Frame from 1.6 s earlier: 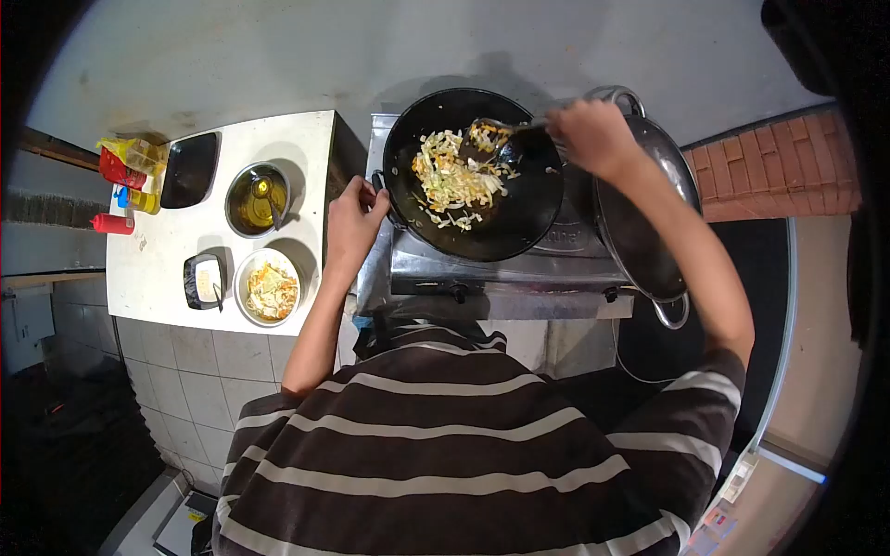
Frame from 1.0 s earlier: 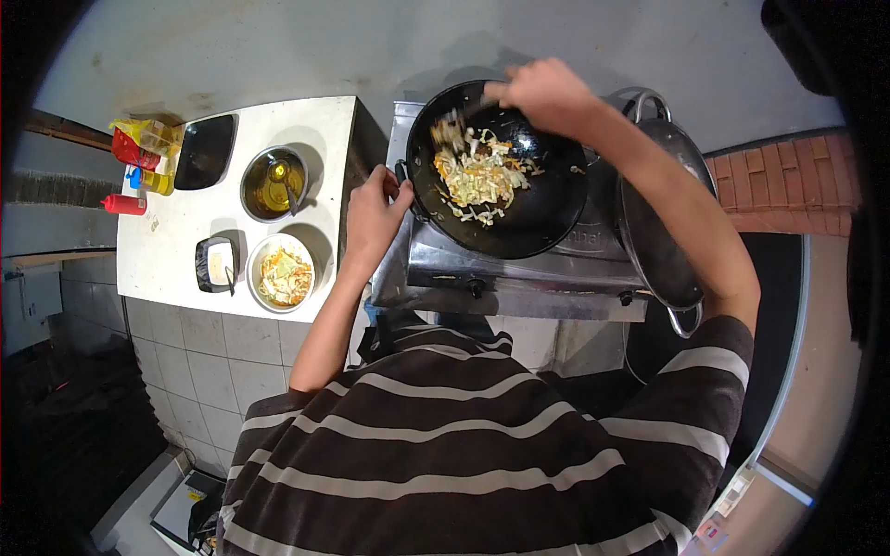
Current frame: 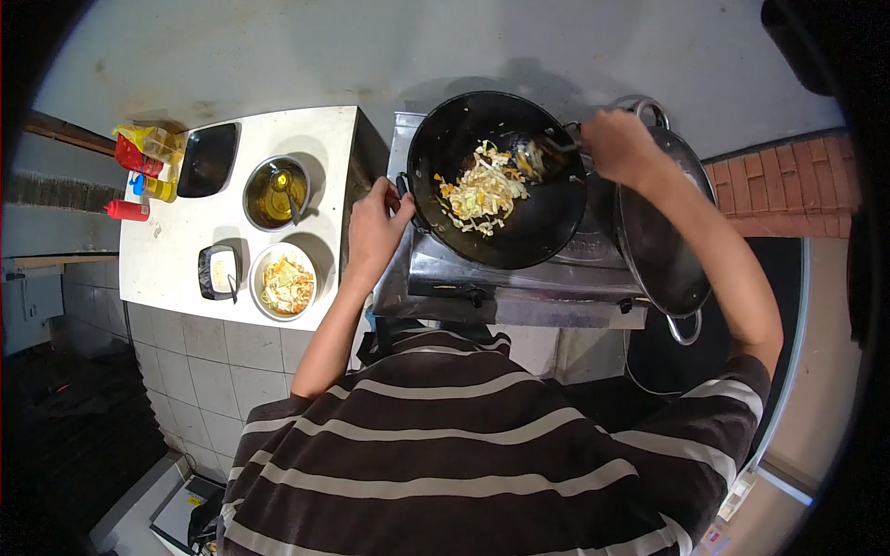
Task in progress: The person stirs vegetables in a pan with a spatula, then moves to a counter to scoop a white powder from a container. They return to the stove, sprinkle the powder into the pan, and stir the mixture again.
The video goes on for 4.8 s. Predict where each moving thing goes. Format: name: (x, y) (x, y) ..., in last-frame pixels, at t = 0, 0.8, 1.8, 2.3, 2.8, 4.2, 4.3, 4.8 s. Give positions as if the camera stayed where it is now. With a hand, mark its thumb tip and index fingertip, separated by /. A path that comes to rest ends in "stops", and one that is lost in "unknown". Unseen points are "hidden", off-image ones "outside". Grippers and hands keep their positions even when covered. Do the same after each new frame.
slotted metal spatula: (542, 153) (514, 180) (548, 191) (471, 129) (463, 149) (500, 139) (493, 160) (503, 186)
right hand: (599, 146)/(598, 143) (551, 227)/(557, 212) (583, 251)/(584, 224) (528, 123)/(508, 110) (520, 134)/(490, 126) (560, 128)/(552, 119) (551, 149)/(544, 141) (560, 224)/(560, 210)

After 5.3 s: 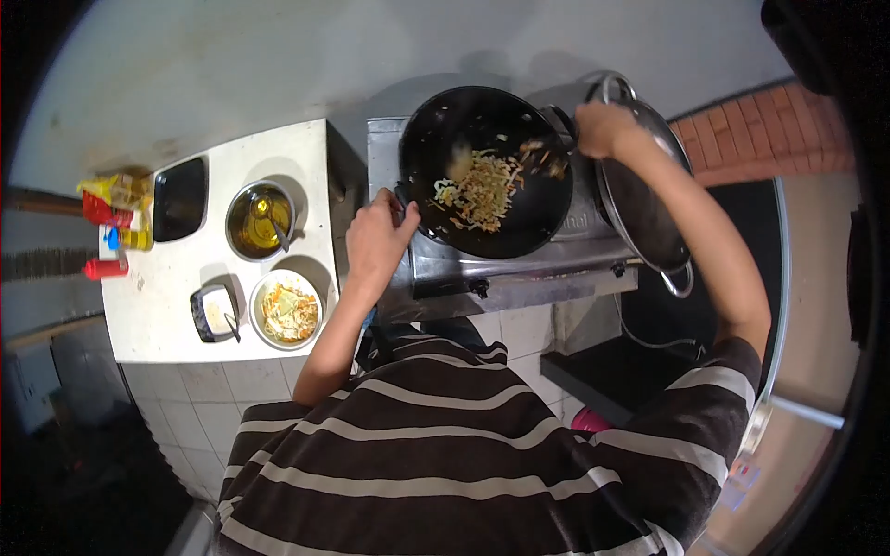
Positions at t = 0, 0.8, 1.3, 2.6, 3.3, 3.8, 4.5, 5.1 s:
slotted metal spatula: (553, 153) (490, 144) (480, 141) (550, 127) (505, 195) (530, 169) (560, 224) (560, 227)
right hand: (585, 137)/(588, 131) (516, 115)/(508, 112) (517, 106)/(494, 106) (583, 105)/(572, 96) (528, 199)/(520, 210) (587, 210)/(573, 181) (611, 272)/(596, 231) (597, 281)/(590, 241)

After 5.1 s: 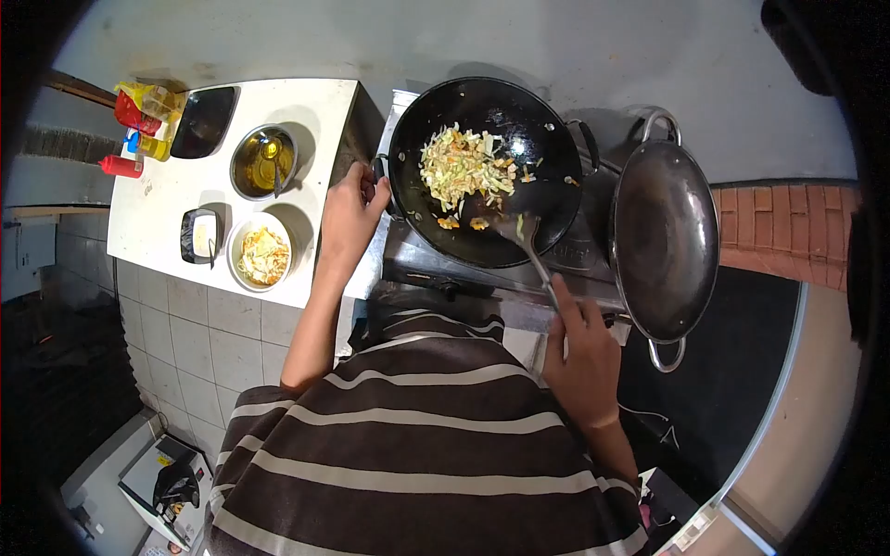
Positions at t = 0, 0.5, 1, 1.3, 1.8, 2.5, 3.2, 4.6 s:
slotted metal spatula: (530, 250) (514, 254) (509, 255) (543, 215) (535, 228) (577, 178) (512, 110) (544, 127)
right hand: (555, 325)/(560, 276) (529, 330)/(539, 284) (520, 321)/(529, 278) (559, 289)/(566, 243) (556, 300)/(558, 261) (637, 206)/(634, 192) (567, 112)/(556, 97) (587, 111)/(577, 102)

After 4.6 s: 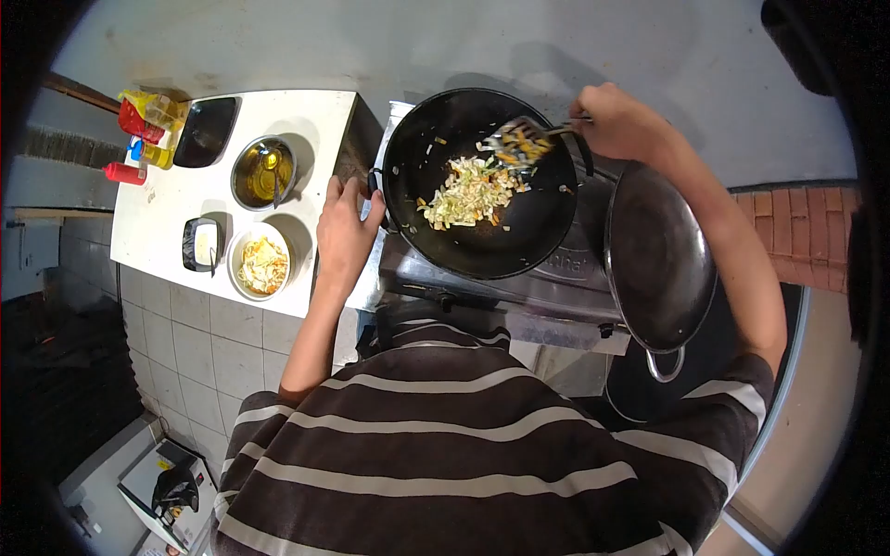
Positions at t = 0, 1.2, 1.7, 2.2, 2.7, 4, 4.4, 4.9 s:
slotted metal spatula: (535, 138) (519, 147) (523, 148) (532, 140) (491, 160) (407, 187) (470, 141) (555, 189)
right hand: (579, 121)/(569, 111) (571, 223)/(555, 174) (571, 225)/(555, 177) (572, 214)/(567, 173) (544, 181)/(534, 166) (481, 182)/(444, 179) (537, 143)/(514, 133) (611, 159)/(618, 166)

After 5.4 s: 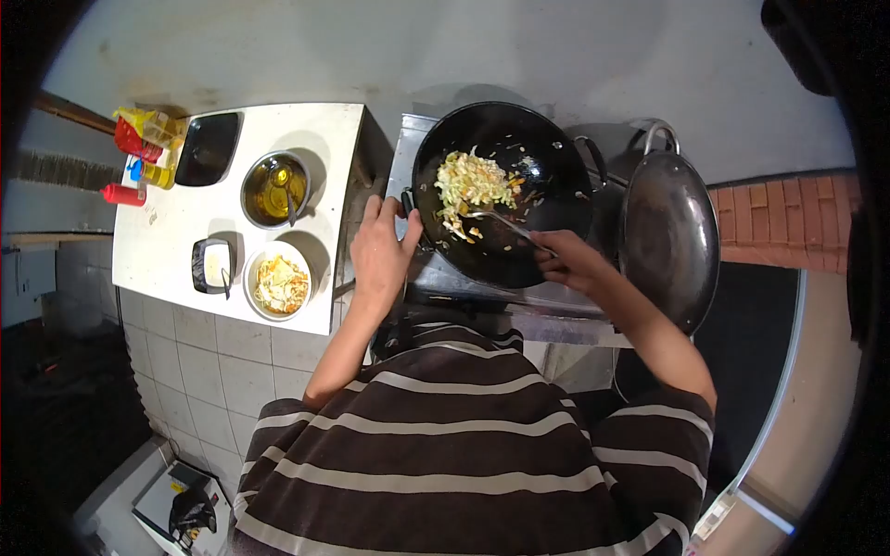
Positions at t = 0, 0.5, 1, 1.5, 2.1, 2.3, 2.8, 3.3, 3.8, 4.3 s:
slotted metal spatula: (498, 220) (534, 203) (559, 187) (528, 198) (523, 154) (511, 169) (490, 162) (522, 166) (519, 213) (514, 203)
right hand: (532, 234)/(521, 241) (562, 249)/(565, 230) (609, 170)/(608, 167) (558, 226)/(558, 207) (574, 149)/(562, 141) (564, 170)/(554, 166) (540, 147)/(530, 139) (579, 167)/(567, 154) (552, 214)/(556, 229) (544, 243)/(545, 226)

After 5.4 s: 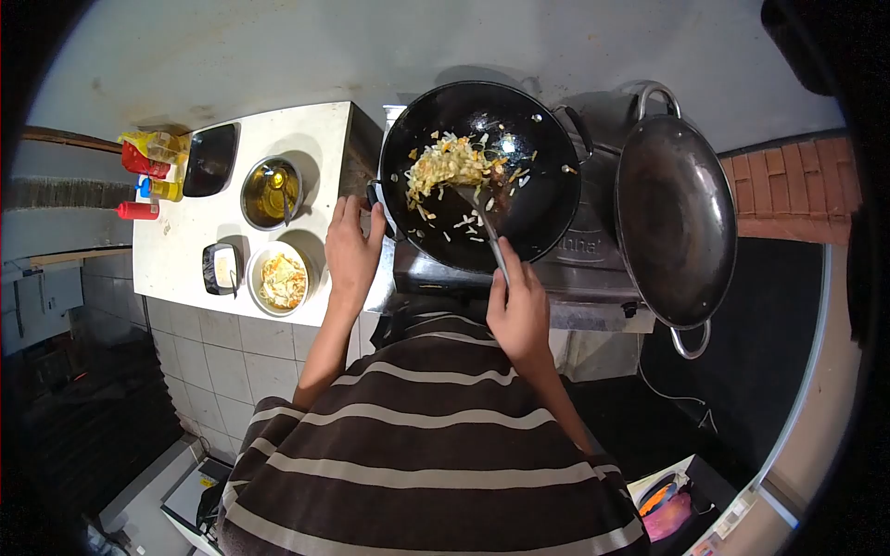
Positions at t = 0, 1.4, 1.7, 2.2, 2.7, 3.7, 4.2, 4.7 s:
slotted metal spatula: (478, 211) (490, 268) (472, 245) (495, 228) (471, 203) (460, 145) (486, 144) (491, 151)
right hand: (499, 274)/(504, 235) (498, 344)/(507, 302) (482, 301)/(491, 267) (510, 290)/(516, 251) (480, 264)/(487, 229) (482, 153)/(469, 142) (526, 142)/(518, 130) (532, 141)/(536, 145)

